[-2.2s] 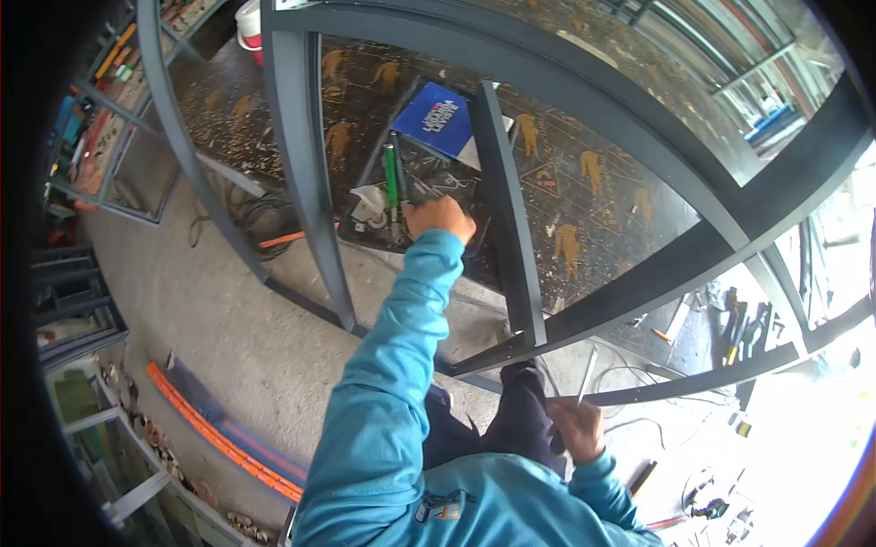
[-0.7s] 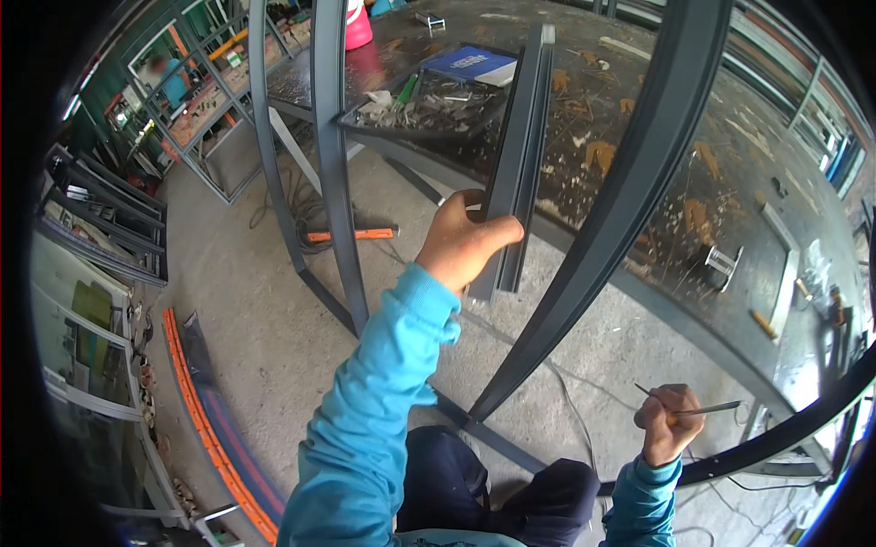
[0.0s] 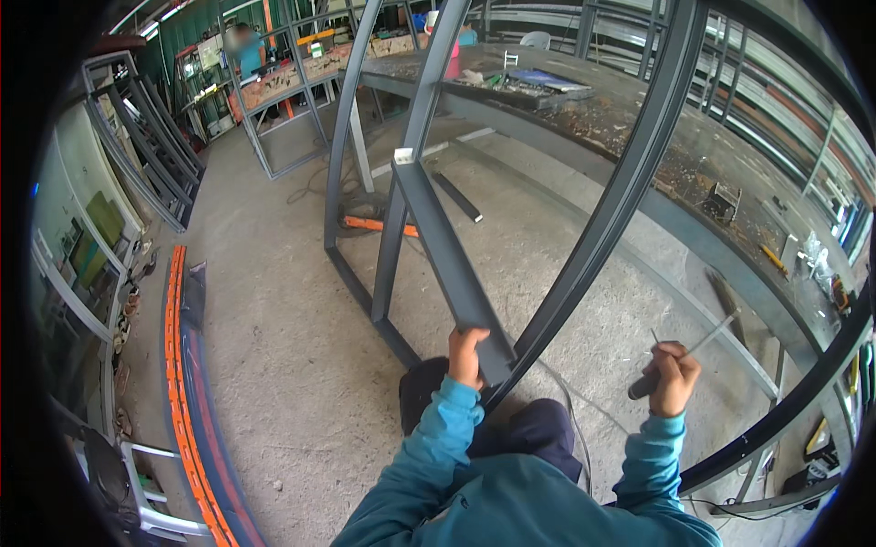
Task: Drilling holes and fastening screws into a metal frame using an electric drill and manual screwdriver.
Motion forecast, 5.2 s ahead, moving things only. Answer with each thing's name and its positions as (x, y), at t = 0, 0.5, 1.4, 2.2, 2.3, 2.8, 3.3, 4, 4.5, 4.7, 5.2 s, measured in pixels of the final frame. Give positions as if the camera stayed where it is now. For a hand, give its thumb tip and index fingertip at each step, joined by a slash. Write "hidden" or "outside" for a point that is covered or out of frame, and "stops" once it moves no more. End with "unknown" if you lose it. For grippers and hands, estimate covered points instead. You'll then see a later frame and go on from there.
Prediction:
short dark grey metal bar: (449, 260) (475, 235) (504, 208) (496, 216) (495, 214) (490, 217) (488, 216) (482, 213) (481, 216) (476, 220) (470, 230)
screwdriver with yellow and black handle: (680, 356) (653, 360) (609, 363) (593, 341) (581, 326) (573, 319) (576, 318) stops
long thin screw: (654, 335) (628, 342) (600, 331) hidden hidden hidden hidden hidden hidden hidden hidden
left hand: (481, 327)/(482, 319) (500, 266)/(506, 268) (535, 220)/(543, 216) (528, 237)/(530, 236) (527, 238)/(529, 238) (528, 248)/(535, 251) (535, 249)/(535, 249) (541, 249)/(538, 249) (544, 254)/(536, 248) (535, 264)/(529, 258) (520, 275)/(524, 278)
right hand: (661, 354)/(657, 351) (631, 358)/(628, 354) (588, 350)/(594, 346) (571, 327)/(583, 320) (551, 316)/(572, 311) (544, 313)/(566, 306) (549, 313)/(569, 308) (551, 313)/(573, 313) (551, 311)/(572, 309) (550, 313)/(571, 310) (549, 315)/(569, 315)

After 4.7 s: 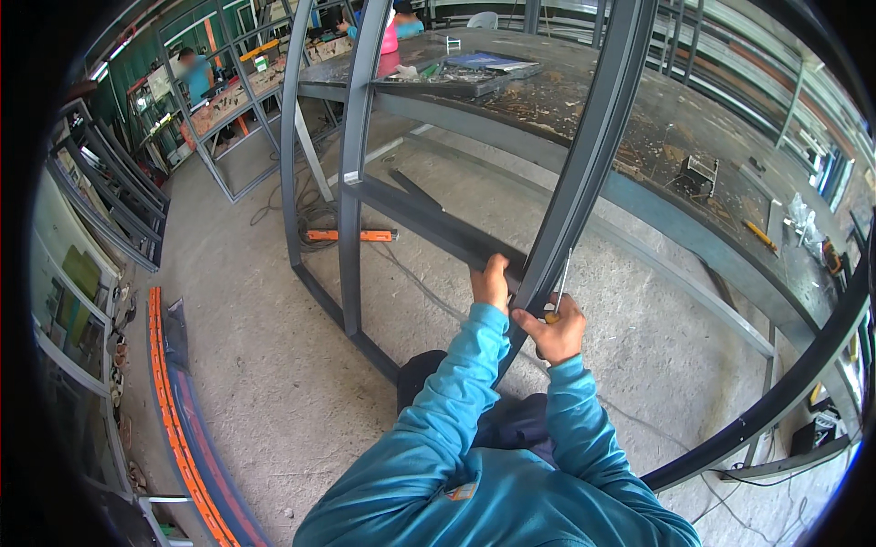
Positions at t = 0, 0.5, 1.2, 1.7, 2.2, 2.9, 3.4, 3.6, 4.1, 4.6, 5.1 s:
short dark grey metal bar: (430, 223) (426, 236) (430, 233) (431, 235) (435, 233) (428, 240) (442, 239) (467, 238) hidden hidden hidden
screwdriver with yellow and black handle: (554, 315) (553, 317) (551, 321) (555, 316) (556, 317) (570, 333) (570, 343) (559, 332) (549, 345) (537, 347) (537, 338)
long thin screw: hidden hidden hidden hidden hidden (548, 312) (543, 311) (542, 304) (536, 323) (526, 326) (529, 316)
left hand: (499, 261)/(493, 255) (485, 274)/(491, 275) (485, 260)/(498, 262) (493, 270)/(489, 267) (502, 266)/(492, 266) (489, 279)/(494, 274) (486, 295)/(498, 288) (488, 291)/(497, 275) (486, 285)/(500, 269) (478, 278)/(490, 262) (487, 257)/(492, 262)
right hand: (519, 315)/(543, 308) (518, 316)/(541, 312) (517, 317)/(538, 309) (518, 318)/(543, 302) (521, 315)/(539, 301) (543, 317)/(559, 302) (550, 328)/(545, 320) (546, 317)/(548, 311) (540, 328)/(541, 325) (529, 331)/(530, 328) (531, 322)/(531, 319)

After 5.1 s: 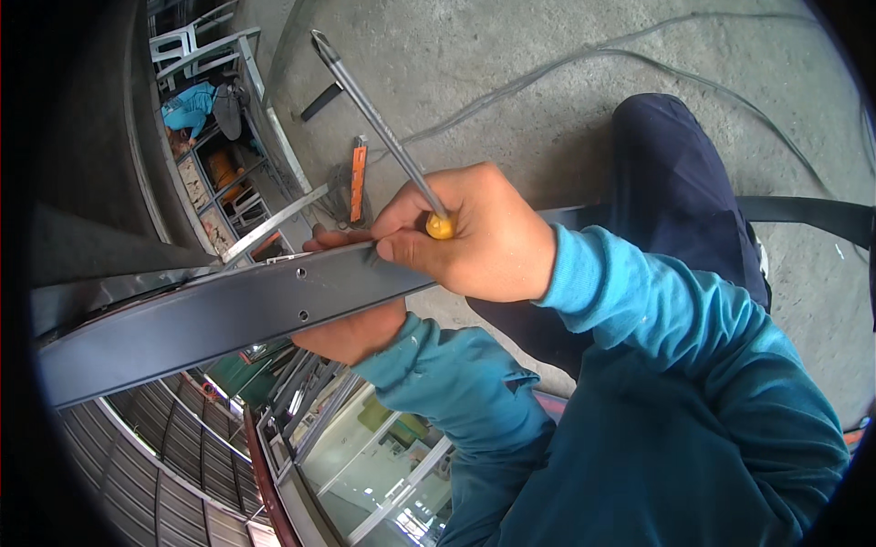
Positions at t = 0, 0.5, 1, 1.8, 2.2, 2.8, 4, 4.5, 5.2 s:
short dark grey metal bar: hidden hidden hidden hidden hidden (334, 198) (287, 256) (262, 310) hidden
screwdriver with yellow and black handle: (441, 223) (438, 233) (439, 233) (443, 223) (452, 221) (396, 237) (436, 239) (464, 228) (470, 226)
long thin screw: (372, 256) (376, 261) (376, 258) (378, 257) (377, 262) (389, 270) (397, 275) hidden hidden
left hand: (274, 309)/(291, 262) (283, 285)/(316, 244) (281, 316)/(286, 257) (297, 282)/(266, 266) (267, 327)/(271, 257) (329, 290)/(335, 261) (266, 297)/(288, 217) (255, 285)/(258, 229) (262, 319)/(281, 267)
right hand: (389, 250)/(387, 240) (397, 252)/(389, 242) (400, 250)/(392, 240) (396, 248)/(394, 236) (389, 254)/(391, 243) (363, 282)/(359, 184) (392, 281)/(380, 192) (414, 278)/(412, 245) (418, 272)/(406, 250)

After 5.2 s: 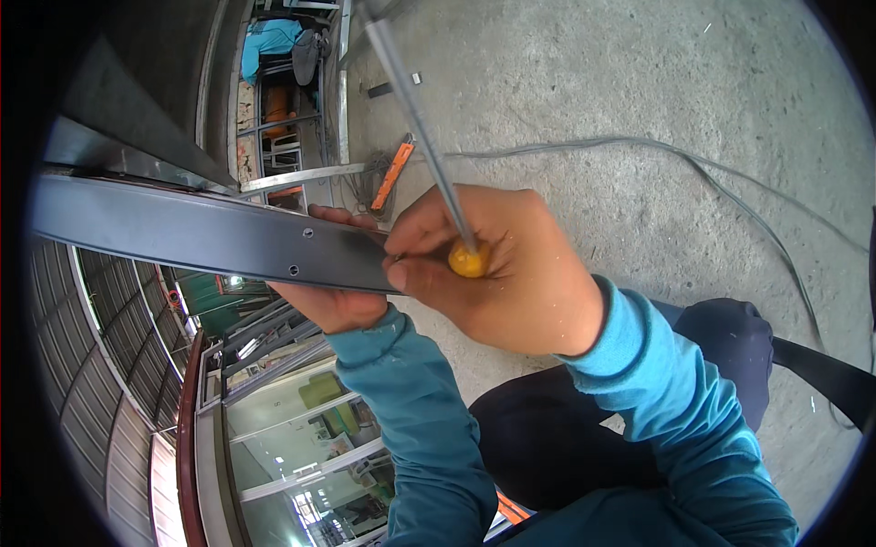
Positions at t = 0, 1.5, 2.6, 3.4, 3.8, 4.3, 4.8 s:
short dark grey metal bar: hidden hidden hidden hidden (277, 224) (307, 204) (313, 201)
screwdriver with yellow and black handle: (469, 256) (490, 267) (411, 263) (371, 264) (376, 253) (363, 243) (527, 191)
long thin screw: hidden (410, 246) hidden hidden hidden hidden (383, 198)
left hand: (258, 253)/(295, 217) (296, 241)/(323, 218) (356, 234)/(320, 208) (307, 239)/(301, 207) (302, 229)/(317, 204) (308, 220)/(331, 192) (318, 208)/(340, 186)
right hand: (408, 275)/(407, 252) (438, 282)/(442, 269) (357, 290)/(356, 277) (331, 279)/(326, 264) (328, 271)/(341, 260) (319, 245)/(355, 242) (478, 304)/(505, 201)

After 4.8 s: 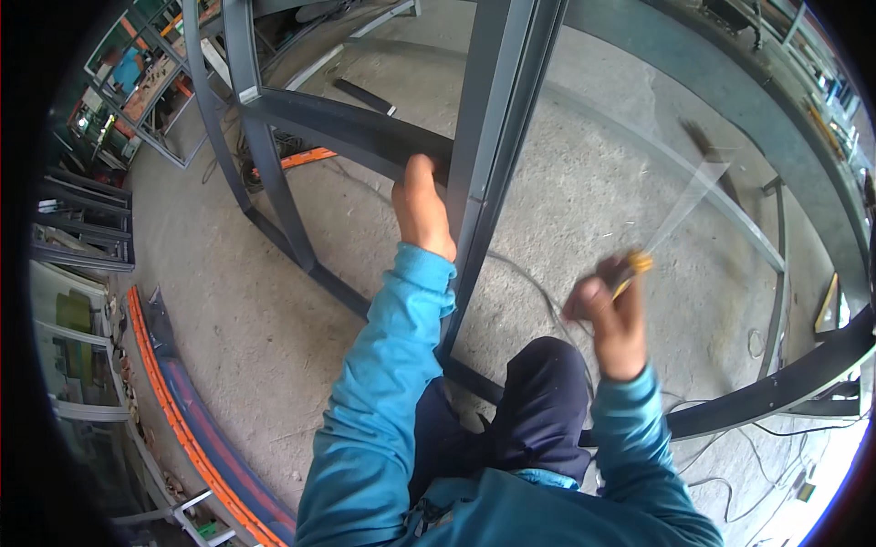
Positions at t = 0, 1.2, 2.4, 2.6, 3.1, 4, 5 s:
screwdriver with yellow and black handle: (639, 261) (598, 296) (610, 279) (621, 269) (605, 279) (618, 261) hidden
long thin screw: (478, 200) (481, 199) (487, 198) (493, 195) (485, 191) (502, 184) hidden
left hand: (421, 157)/(442, 161) (425, 153)/(443, 158) (430, 151)/(446, 170) (431, 149)/(452, 158) (430, 148)/(452, 159) (437, 144)/(452, 152) (425, 161)/(451, 159)
right hand: (588, 284)/(601, 258) (615, 347)/(626, 300) (660, 307)/(677, 263) (676, 303)/(694, 250) (659, 309)/(678, 259) (659, 287)/(659, 255) (530, 400)/(538, 391)

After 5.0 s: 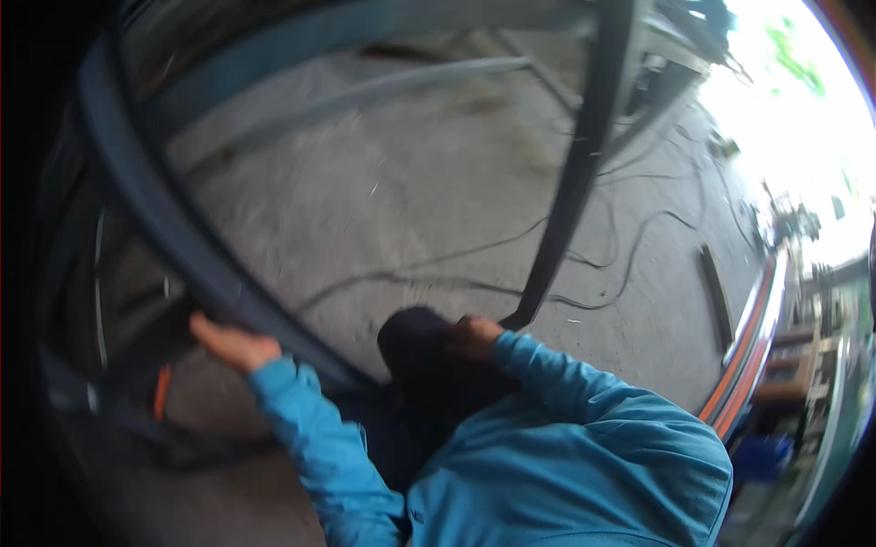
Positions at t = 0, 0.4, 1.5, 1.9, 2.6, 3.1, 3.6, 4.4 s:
short dark grey metal bar: (144, 353) (161, 342) (148, 361) (138, 348) (136, 354) (135, 356) (141, 353) (143, 353)
screwdriver with yellow and black handle: hidden hidden (404, 237) (469, 139) (354, 268) (354, 273) (350, 244) (359, 219)
long thin screw: hidden hidden hidden hidden (237, 301) (232, 305) (240, 299) (257, 262)
left hand: (193, 314)/(206, 289) (193, 309)/(209, 293) (191, 313)/(213, 295) (196, 303)/(214, 284) (185, 326)/(195, 306) (186, 321)/(198, 301) (198, 311)/(204, 299) (197, 299)/(209, 290)
right hand: (448, 347)/(447, 335) (424, 361)/(424, 353) (412, 278)/(389, 236) (540, 181)/(527, 155) (414, 267)/(402, 250) (414, 272)/(402, 256) (401, 207)/(380, 174) (397, 187)/(379, 161)

